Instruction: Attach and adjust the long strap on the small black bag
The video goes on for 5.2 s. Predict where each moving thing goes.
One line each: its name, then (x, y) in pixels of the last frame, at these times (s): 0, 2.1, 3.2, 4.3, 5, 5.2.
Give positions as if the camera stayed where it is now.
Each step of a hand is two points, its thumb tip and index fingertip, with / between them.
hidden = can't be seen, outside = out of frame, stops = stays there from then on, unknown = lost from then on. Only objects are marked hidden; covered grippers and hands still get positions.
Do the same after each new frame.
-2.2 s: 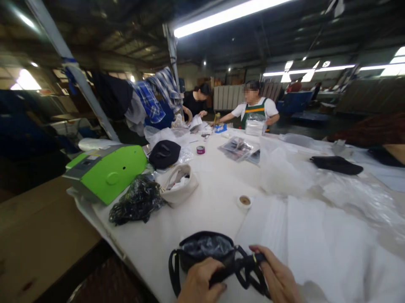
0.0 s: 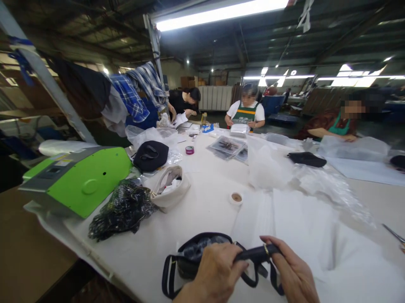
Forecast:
small white wrapping piece: hidden hidden hidden (172, 258) (174, 249) (174, 246)
left hand: (242, 263)/(245, 260) (162, 259)/(164, 259) (174, 261)/(173, 265) (173, 261)/(172, 262) (208, 283)/(206, 281) (205, 276)/(203, 292)

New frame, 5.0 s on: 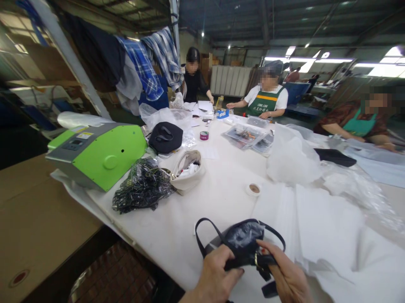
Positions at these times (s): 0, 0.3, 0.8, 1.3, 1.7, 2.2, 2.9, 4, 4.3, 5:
small black bag with long strap: (238, 242) (239, 242) (237, 241) (240, 241) (240, 240) (239, 241) (252, 255) (253, 258) (250, 255) (247, 242)
left hand: (239, 270)/(236, 268) (240, 265)/(235, 278) (220, 253)/(225, 262) (233, 257)/(243, 254) (230, 248)/(233, 253) (201, 226)/(205, 232) (223, 284)/(233, 268) outside/(239, 302) (224, 281)/(230, 288) (204, 253)/(206, 263)
right hand: (267, 255)/(257, 244) (269, 255)/(261, 239) (267, 253)/(258, 239) (271, 266)/(260, 250) (273, 267)/(264, 250) unknown

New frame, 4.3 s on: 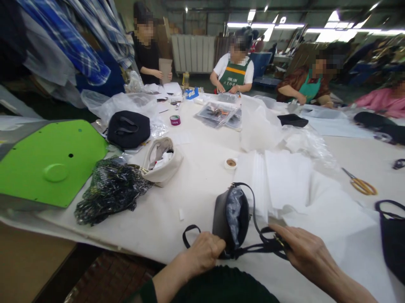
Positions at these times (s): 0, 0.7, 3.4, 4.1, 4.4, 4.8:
small black bag with long strap: (231, 221) (226, 212) (231, 211) (231, 203) (236, 203) (269, 210)
left hand: (213, 249)/(218, 253) (191, 233)/(195, 240) (233, 226)/(237, 230) (226, 214)/(228, 211) (238, 216)/(238, 208) (250, 214)/(256, 208)
right hand: (285, 235)/(269, 227) (296, 220)/(291, 210) unknown

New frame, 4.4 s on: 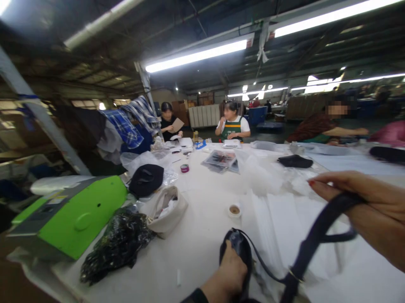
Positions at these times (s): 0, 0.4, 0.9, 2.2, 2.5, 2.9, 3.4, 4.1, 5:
small black bag with long strap: (236, 262) (240, 263) (235, 256) (230, 251) (231, 252) (238, 252) (242, 254) (242, 255) (245, 264)
left hand: (238, 281)/(240, 269) (241, 274)/(248, 266) (257, 270)/(254, 275) (240, 287)/(246, 275) (260, 302)/(251, 288) (252, 299)/(247, 280) (247, 295)/(251, 280) (248, 300)/(254, 290) (239, 300)/(254, 293)

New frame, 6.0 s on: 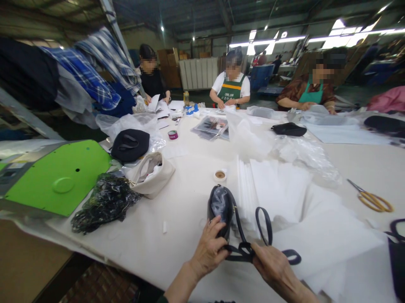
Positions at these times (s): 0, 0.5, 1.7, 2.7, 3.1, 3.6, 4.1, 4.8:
small black bag with long strap: (221, 216) (221, 216) (223, 217) (230, 221) (231, 222) (233, 223) (230, 226) (230, 226)
left hand: (225, 251)/(227, 248) (228, 252)/(227, 249) (217, 235)/(221, 237) (233, 241)/(232, 243) (239, 248)/(235, 244) (240, 253)/(239, 255) (240, 258)/(242, 260) (265, 270)/(257, 261)
right hand: (257, 254)/(250, 247) (249, 230)/(254, 240) (320, 260)/(319, 255) unknown

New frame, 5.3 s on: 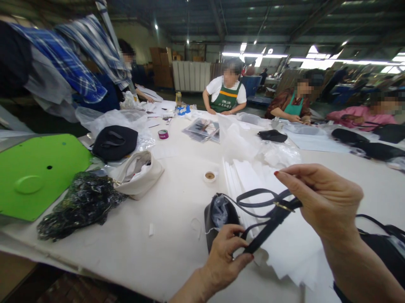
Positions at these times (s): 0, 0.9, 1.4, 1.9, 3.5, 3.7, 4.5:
small black bag with long strap: (221, 223) (205, 222) (200, 223) (208, 223) (216, 227) (217, 228) (203, 231)
left hand: (251, 259)/(250, 253) (223, 248)/(213, 244) (234, 231)/(235, 231) (212, 249)/(213, 247) (216, 251)/(215, 247) (220, 252)/(219, 249) (230, 244)/(224, 247)
right hand: (278, 174)/(282, 175) (254, 180)/(258, 184) (240, 188)/(242, 193) (262, 175)/(265, 181) unknown

